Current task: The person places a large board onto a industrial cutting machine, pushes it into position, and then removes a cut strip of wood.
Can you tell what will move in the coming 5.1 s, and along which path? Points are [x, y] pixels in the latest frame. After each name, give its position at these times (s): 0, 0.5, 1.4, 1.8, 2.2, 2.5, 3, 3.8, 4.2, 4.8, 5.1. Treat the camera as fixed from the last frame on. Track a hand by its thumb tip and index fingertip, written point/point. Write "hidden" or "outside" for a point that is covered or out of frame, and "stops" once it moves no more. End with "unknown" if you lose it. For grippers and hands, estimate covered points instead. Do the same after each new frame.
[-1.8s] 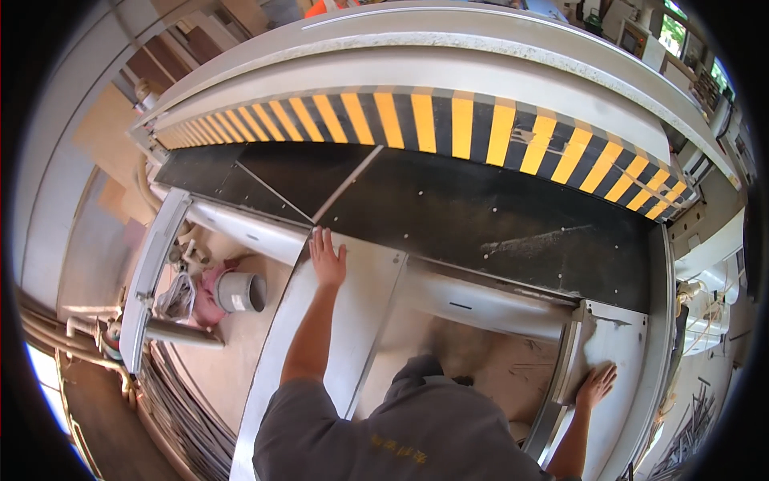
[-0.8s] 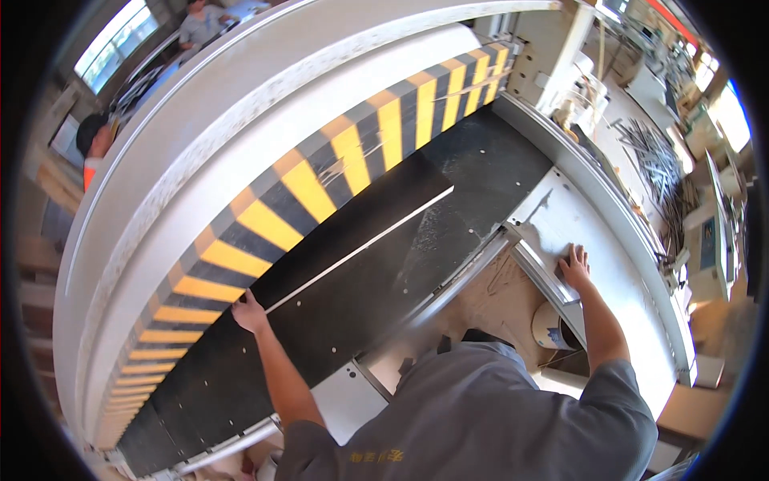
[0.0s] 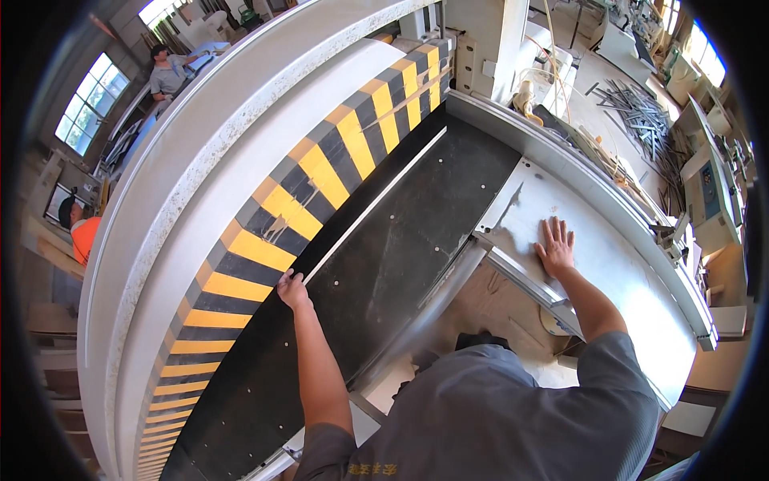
black rectangular board with pale edges: [359, 200] [373, 176] hidden hidden hidden hidden hidden [358, 165] [358, 165] hidden hidden
left hand: [300, 272]/[291, 268] [309, 247]/[301, 247] [325, 242]/[305, 241] [323, 240]/[303, 238] [319, 244]/[302, 239] [319, 244]/[303, 240] [318, 236]/[305, 240] [337, 306]/[323, 302] [310, 375]/[295, 375] [309, 386]/[289, 394] [308, 387]/[287, 394]

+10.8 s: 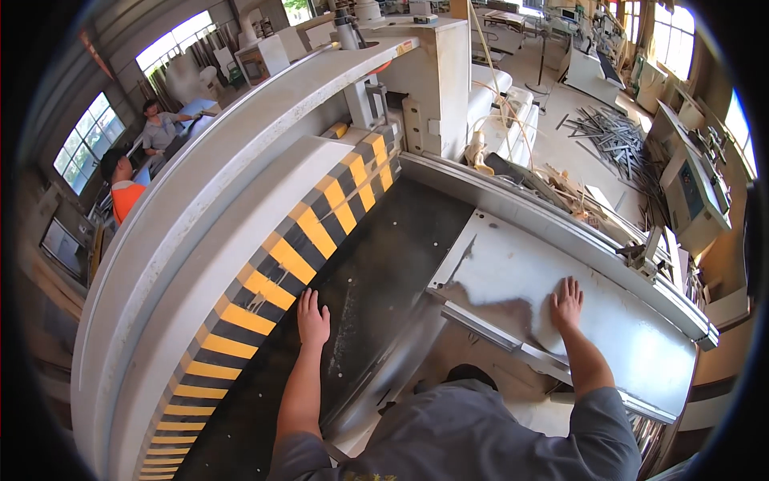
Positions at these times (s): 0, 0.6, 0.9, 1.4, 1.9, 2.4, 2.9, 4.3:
long thin wood strip: hidden [362, 237] [359, 244] [375, 312] [556, 238] hidden hidden hidden
left hand: [325, 307]/[315, 292] [327, 292]/[306, 283] [330, 303]/[304, 292] [371, 389]/[363, 382] [442, 415]/[421, 390] [353, 454]/[330, 461] [360, 449]/[337, 455] outside
right hand: [555, 295]/[568, 277] [555, 297]/[567, 280] [552, 297]/[565, 280] [506, 316]/[507, 301] [547, 285]/[537, 265] [640, 214]/[643, 196] [582, 349]/[597, 325] [595, 382]/[597, 354]

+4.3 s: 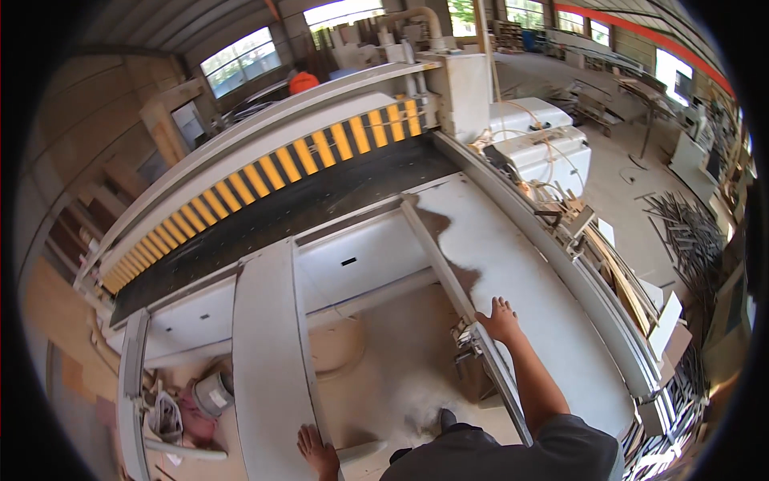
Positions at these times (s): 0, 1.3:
left hand: [328, 444]/[311, 426] outside
right hand: [476, 317]/[498, 301] outside

